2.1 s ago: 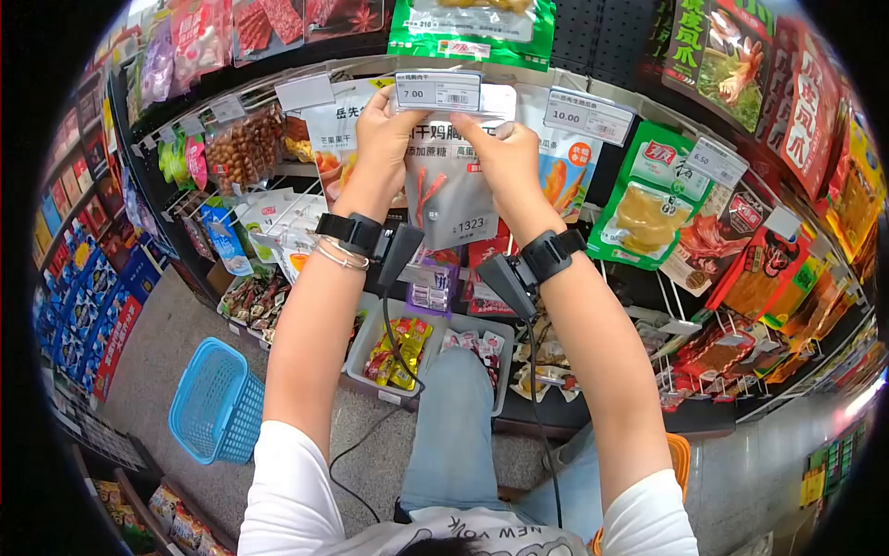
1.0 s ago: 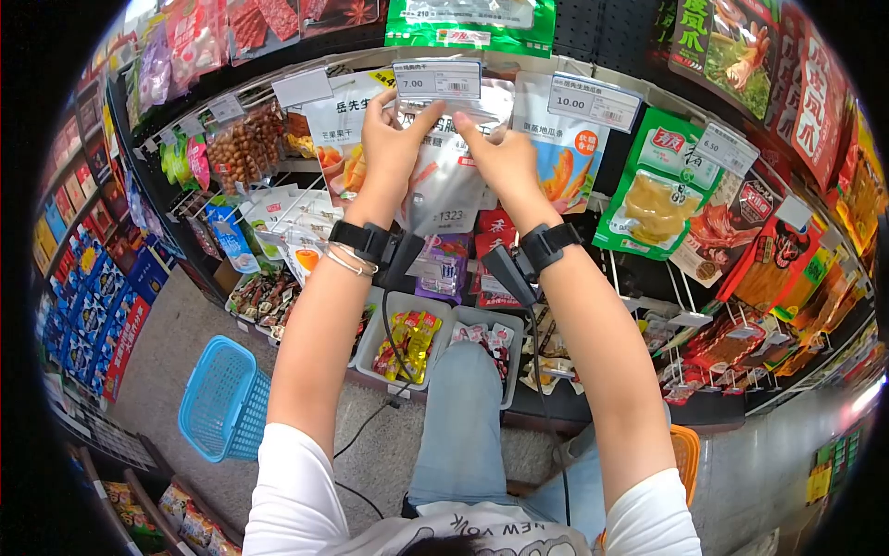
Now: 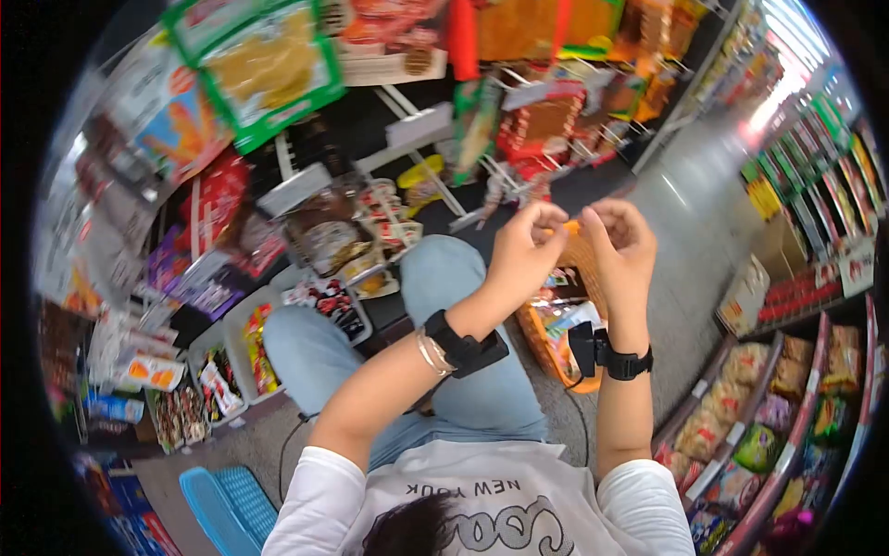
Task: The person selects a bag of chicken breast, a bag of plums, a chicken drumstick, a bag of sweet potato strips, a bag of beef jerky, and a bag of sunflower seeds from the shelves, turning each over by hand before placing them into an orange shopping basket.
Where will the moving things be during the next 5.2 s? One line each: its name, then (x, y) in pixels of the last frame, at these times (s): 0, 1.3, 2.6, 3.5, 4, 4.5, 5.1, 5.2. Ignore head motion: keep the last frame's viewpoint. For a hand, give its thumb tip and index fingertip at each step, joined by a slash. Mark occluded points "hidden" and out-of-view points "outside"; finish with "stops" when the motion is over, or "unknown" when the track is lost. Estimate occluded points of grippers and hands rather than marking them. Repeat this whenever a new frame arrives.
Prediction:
black and red bag of plums: (561, 286) (574, 266) (533, 232) (479, 229) (415, 272) (432, 277) (417, 252) (395, 252)
left hand: (563, 231)/(561, 219) (547, 266)/(544, 263) (515, 246)/(521, 243) (457, 292)/(419, 243) (395, 301)/(400, 289) (404, 304)/(406, 283) (390, 340)/(386, 325) (373, 347)/(371, 331)
right hand: (591, 213)/(593, 213) (588, 271)/(587, 263) (560, 281)/(577, 255) (474, 312)/(478, 292) (440, 308)/(454, 256) (442, 338)/(439, 314) (410, 341)/(408, 306) (385, 355)/(381, 313)

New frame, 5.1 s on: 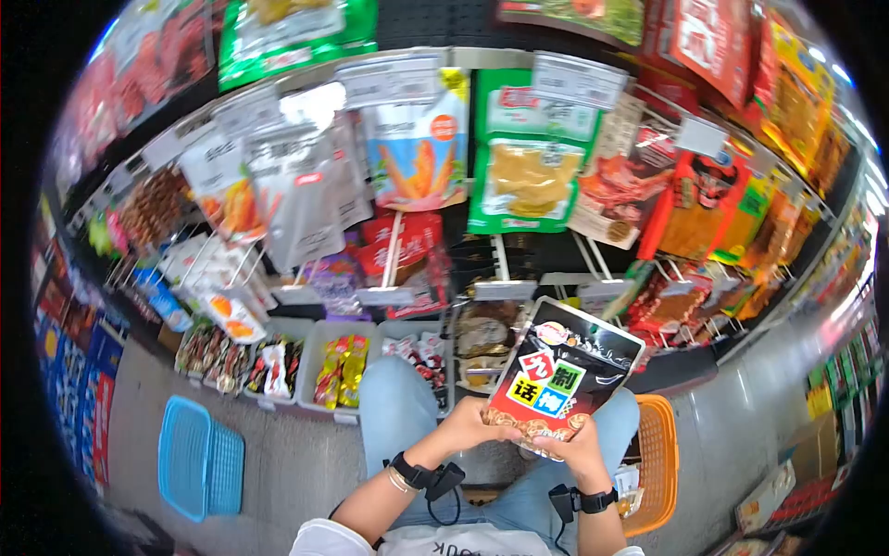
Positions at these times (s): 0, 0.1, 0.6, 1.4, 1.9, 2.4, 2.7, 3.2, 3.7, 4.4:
black and red bag of plums: (558, 378) (542, 371) (452, 380) (342, 386) (347, 385) (350, 391) (350, 387) (355, 392) (364, 384) (364, 396)
left hand: (517, 435)/(517, 422) (500, 433)/(500, 421) (429, 449)/(428, 426) (354, 447)/(352, 428) (351, 436)/(350, 422) (355, 441)/(356, 425) (356, 440)/(357, 420) (362, 447)/(353, 414) (369, 437)/(365, 418) (371, 452)/(364, 424)
right hand: (535, 441)/(542, 416) (516, 444)/(525, 413) (443, 451)/(447, 424) (359, 447)/(354, 421) (359, 439)/(355, 419) (366, 447)/(363, 425) (367, 445)/(365, 430) (375, 448)/(378, 439) (378, 442)/(383, 431) (380, 452)/(377, 433)

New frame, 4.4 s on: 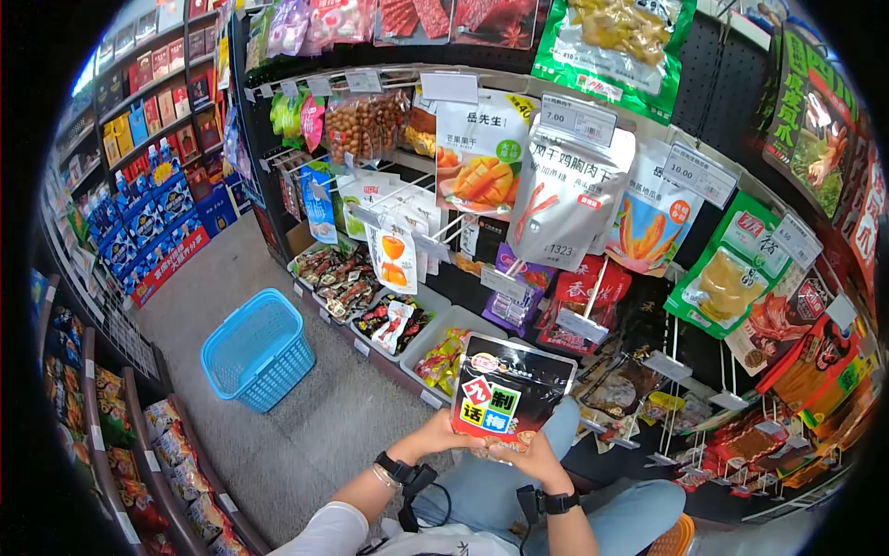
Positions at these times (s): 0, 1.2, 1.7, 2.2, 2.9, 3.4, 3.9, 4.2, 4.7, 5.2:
black and red bag of plums: (507, 396) (494, 390) (470, 411) (475, 418) (483, 418) (487, 421) (467, 428) (465, 428) (480, 420) (523, 430)
left hand: (482, 445)/(489, 418) (477, 430)/(479, 417) (451, 384)/(443, 367) (452, 383)/(443, 364) (470, 388)/(465, 382) (473, 387)/(470, 379) (454, 392)/(454, 384) (450, 391)/(449, 382) (462, 386)/(464, 380) (512, 385)/(512, 379)
right hand: (493, 449)/(497, 432) (508, 433)/(506, 425) (491, 449)/(494, 437) (491, 453)/(495, 443) (492, 457)/(495, 447) (495, 463)/(491, 445) (482, 459)/(486, 445) (480, 460)/(483, 444) (486, 458)/(487, 441) (520, 464)/(524, 452)

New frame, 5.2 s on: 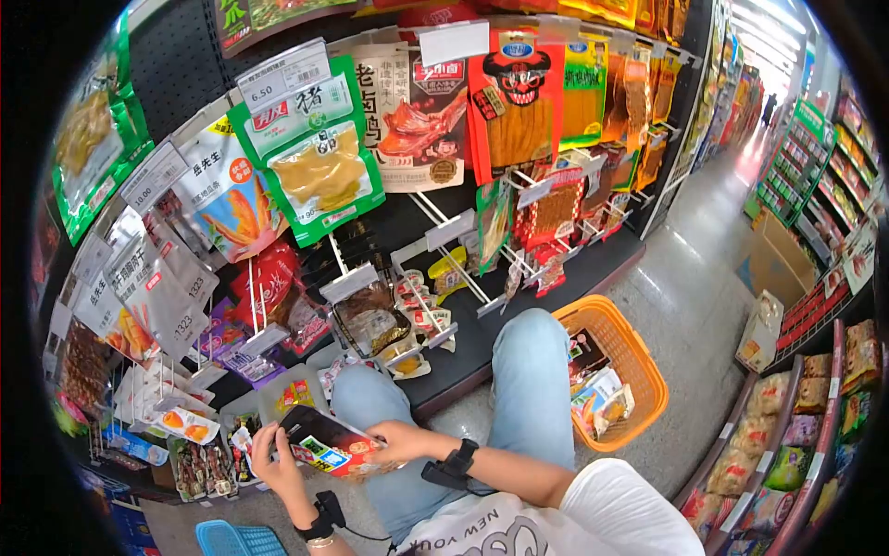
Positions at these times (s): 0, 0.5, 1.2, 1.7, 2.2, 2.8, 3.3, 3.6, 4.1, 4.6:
black and red bag of plums: (332, 443) (341, 437) (437, 353) (454, 340) (435, 376) (450, 369) (449, 368) (448, 367) (426, 370) (427, 380)
left hand: (279, 433)/(275, 429) (290, 423)/(286, 419) (389, 344)/(377, 325) (418, 336)/(417, 329) (415, 348)/(396, 336) (439, 354)/(427, 359) (437, 359)/(429, 363) (438, 362)/(431, 364) (415, 368)/(410, 367) (414, 376)/(410, 376)
right hand: (368, 461)/(365, 448) (380, 455)/(375, 440) (459, 352)/(452, 342) (476, 339)/(469, 330) (448, 384)/(442, 372) (456, 351)/(470, 351) (457, 356)/(472, 353) (452, 358)/(467, 354) (432, 355)/(445, 355) (432, 367)/(445, 364)

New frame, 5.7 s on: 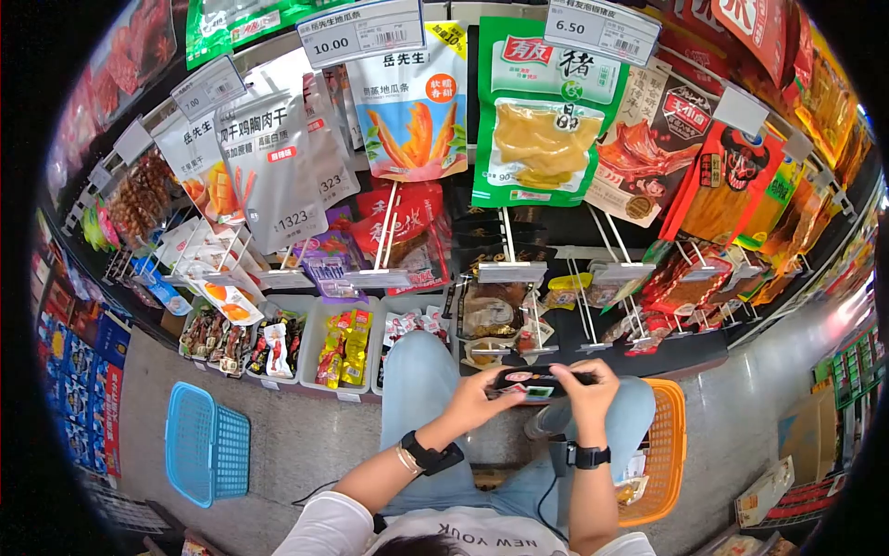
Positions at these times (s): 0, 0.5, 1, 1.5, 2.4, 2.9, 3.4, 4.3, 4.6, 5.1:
black and red bag of plums: (536, 384) (578, 326) (572, 297) (578, 300) (580, 301) (577, 303) (580, 307) (580, 304) (577, 305) (585, 306)
left hand: (522, 394)/(523, 373) (550, 361)/(542, 340) (548, 322)/(535, 304) (548, 318)/(541, 307) (551, 311)/(548, 308) (544, 321)/(540, 318) (549, 321)/(546, 317) (551, 318)/(547, 316) (547, 322)/(544, 319) (555, 319)/(549, 315)
right hand: (557, 369)/(571, 374) (611, 287)/(621, 296) (606, 259)/(617, 266) (611, 259)/(623, 266) (625, 257)/(633, 257) (621, 270)/(631, 259) (619, 266)/(631, 269) (619, 264)/(633, 264) (613, 268)/(631, 268) (621, 266)/(638, 270)

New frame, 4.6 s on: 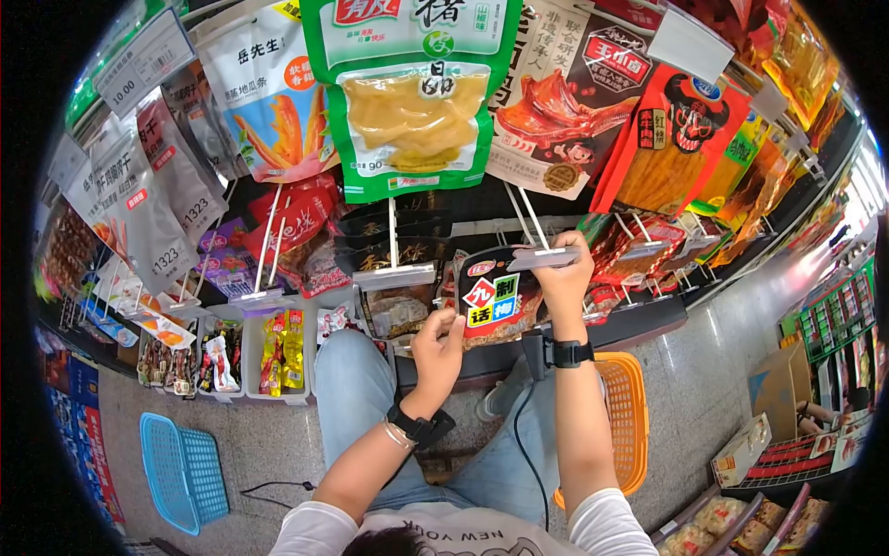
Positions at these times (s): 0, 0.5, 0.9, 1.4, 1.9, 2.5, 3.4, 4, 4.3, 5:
black and red bag of plums: (496, 296) (505, 297) (503, 291) (503, 281) (490, 239) (499, 245) stops
black and red bag of plums: hidden hidden hidden hidden hidden hidden (575, 402) (619, 396) (637, 420) (624, 385)
left hand: (461, 319)/(458, 315) (468, 317)/(463, 312) (469, 313)/(465, 308) (471, 305)/(467, 299) (487, 321)/(470, 285) (528, 354)/(532, 340) (591, 402)/(590, 401) (595, 400)/(589, 388) (619, 426)/(619, 420) (584, 453)/(584, 389)
right hand: (532, 253)/(555, 251) (543, 249)/(564, 253) (535, 245)/(563, 244) (534, 229)/(553, 231) (524, 198)/(546, 190) (591, 350)/(593, 332) (576, 417)/(576, 421) (626, 417)/(625, 408) (664, 435)/(664, 422) (562, 444)/(575, 428)

